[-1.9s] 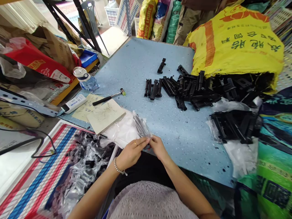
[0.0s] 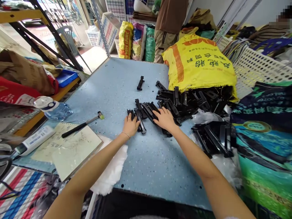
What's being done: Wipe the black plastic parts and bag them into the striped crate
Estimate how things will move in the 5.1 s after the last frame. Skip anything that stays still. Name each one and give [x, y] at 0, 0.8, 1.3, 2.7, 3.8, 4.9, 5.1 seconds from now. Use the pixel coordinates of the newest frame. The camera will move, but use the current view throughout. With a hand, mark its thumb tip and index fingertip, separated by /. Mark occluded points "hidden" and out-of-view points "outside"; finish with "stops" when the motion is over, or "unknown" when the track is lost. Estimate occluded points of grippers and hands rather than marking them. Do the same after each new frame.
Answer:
black plastic part: [131, 116] [135, 161] [128, 165] [169, 204] stops
black plastic part: [141, 121] [142, 136] [142, 136] [132, 163] [157, 207] stops
black plastic part: [140, 108] [140, 108] [140, 108] [140, 108] [125, 155] [149, 178] [149, 178]
black plastic part: [150, 113] [152, 122] [152, 122] [152, 122] [152, 122] [128, 165] [124, 161]
black plastic part: [156, 111] [155, 124] stops
left hand: [138, 122]/[137, 118] [141, 164]/[137, 145] [134, 155]/[130, 147] [133, 149]/[129, 140] [127, 148]/[130, 144] [131, 151]/[133, 144] [126, 146]/[129, 140]
right hand: [155, 119]/[154, 111] [139, 156]/[138, 149] [135, 174]/[141, 178] [136, 173]/[140, 175] [130, 170]/[136, 170] [134, 146]/[139, 146] [130, 166]/[137, 167]

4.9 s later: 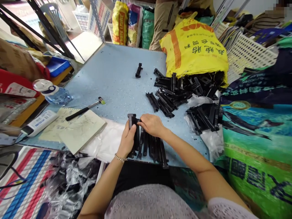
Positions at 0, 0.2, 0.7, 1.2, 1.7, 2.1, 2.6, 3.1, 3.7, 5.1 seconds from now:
black plastic part: [162, 151] [162, 151] [162, 151] [162, 151] [162, 151] [162, 151] [174, 138] [179, 137] stops
black plastic part: [154, 148] [154, 148] [154, 148] [154, 148] [154, 148] [154, 148] [166, 135] [169, 134] stops
black plastic part: [134, 133] [130, 129] [142, 142] [147, 135] stops
black plastic part: [152, 102] [152, 102] [153, 99] [145, 105] [139, 131] [136, 129] [146, 139] [141, 137] [116, 130] hidden
left hand: [135, 123]/[136, 120] [131, 120]/[132, 117] [141, 134]/[135, 129] [139, 110]/[137, 106] [138, 123]/[138, 121] [133, 124]/[134, 124] [143, 132]/[142, 132] [133, 137]/[132, 131] [112, 139]/[111, 138] unknown
right hand: [137, 120]/[141, 122] [134, 137]/[139, 139] [154, 104]/[156, 100] [144, 106]/[148, 106] [141, 121]/[144, 121] [135, 141]/[139, 143] [166, 140]/[166, 129] [145, 151]/[143, 140] [127, 135]/[123, 134] [152, 139]/[156, 139]

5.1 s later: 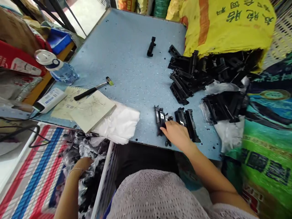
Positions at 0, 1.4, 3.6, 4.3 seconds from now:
black plastic part: [169, 129] [169, 129] [163, 128] [134, 111]
black plastic part: [160, 120] [124, 130] hidden hidden
right hand: [163, 126]/[167, 126] [132, 135]/[131, 137] [168, 132]/[165, 126] [137, 118]/[137, 116]

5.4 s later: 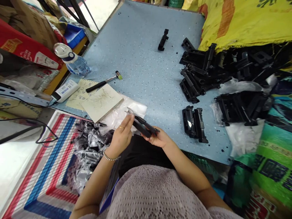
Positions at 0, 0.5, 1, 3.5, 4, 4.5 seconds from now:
black plastic part: [200, 125] [200, 125] [200, 125] [188, 120] [162, 107] [143, 126]
black plastic part: [189, 122] [189, 122] [167, 120] hidden hidden hidden
black plastic part: [143, 125] [105, 158] hidden hidden hidden hidden
clear plastic bag: [132, 118] [99, 152] hidden hidden hidden hidden
left hand: [128, 129]/[133, 116] [112, 156]/[114, 148] unknown
right hand: [146, 127]/[143, 131] [168, 127]/[159, 120] [175, 119]/[170, 116] [192, 129]/[192, 127] [166, 116]/[162, 116] [152, 127]/[146, 130]

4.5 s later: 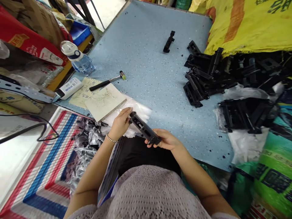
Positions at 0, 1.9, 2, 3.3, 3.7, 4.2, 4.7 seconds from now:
black plastic part: hidden hidden hidden [162, 117] [160, 119] [161, 120] [169, 127]
left hand: [127, 118]/[132, 109] [126, 147]/[128, 145] [154, 96]/[156, 91] [166, 124]/[158, 103] [164, 125]/[156, 107] [163, 121]/[163, 122] [168, 128]/[161, 120]
right hand: [154, 129]/[147, 132] [199, 72]/[196, 67] [196, 56]/[197, 51] [170, 103]/[165, 106] [173, 108]/[169, 119] [163, 131]/[167, 134] [186, 111]/[187, 108]

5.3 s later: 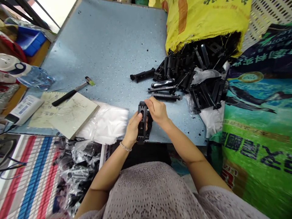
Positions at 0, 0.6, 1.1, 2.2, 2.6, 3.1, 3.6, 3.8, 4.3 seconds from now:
black plastic part: [149, 126] [149, 126] [149, 126] [149, 126] [149, 126] [149, 126] [174, 122] [178, 121] [172, 89]
black plastic part: [142, 122] [135, 119] [168, 120] stops
black plastic part: [165, 97] [163, 95] [136, 121] [139, 125] [155, 122] stops
black plastic part: [162, 89] [162, 89] [162, 89] [151, 91] [134, 123] [127, 122] [141, 123] [142, 124] [149, 122]
left hand: [140, 113]/[146, 119] [140, 120]/[132, 108] [140, 113]/[136, 103] [140, 115]/[131, 103] [136, 116]/[135, 107] [127, 116]/[126, 113] [139, 119]/[132, 113] [139, 121]/[132, 114] [142, 114]/[143, 109]
right hand: [147, 100]/[150, 108] [164, 99]/[162, 97] [146, 112]/[146, 114] [155, 92]/[151, 89] [136, 108]/[140, 109] [143, 126]/[146, 128] [165, 120]/[166, 114] [168, 108]/[171, 109] [170, 95]/[167, 101]

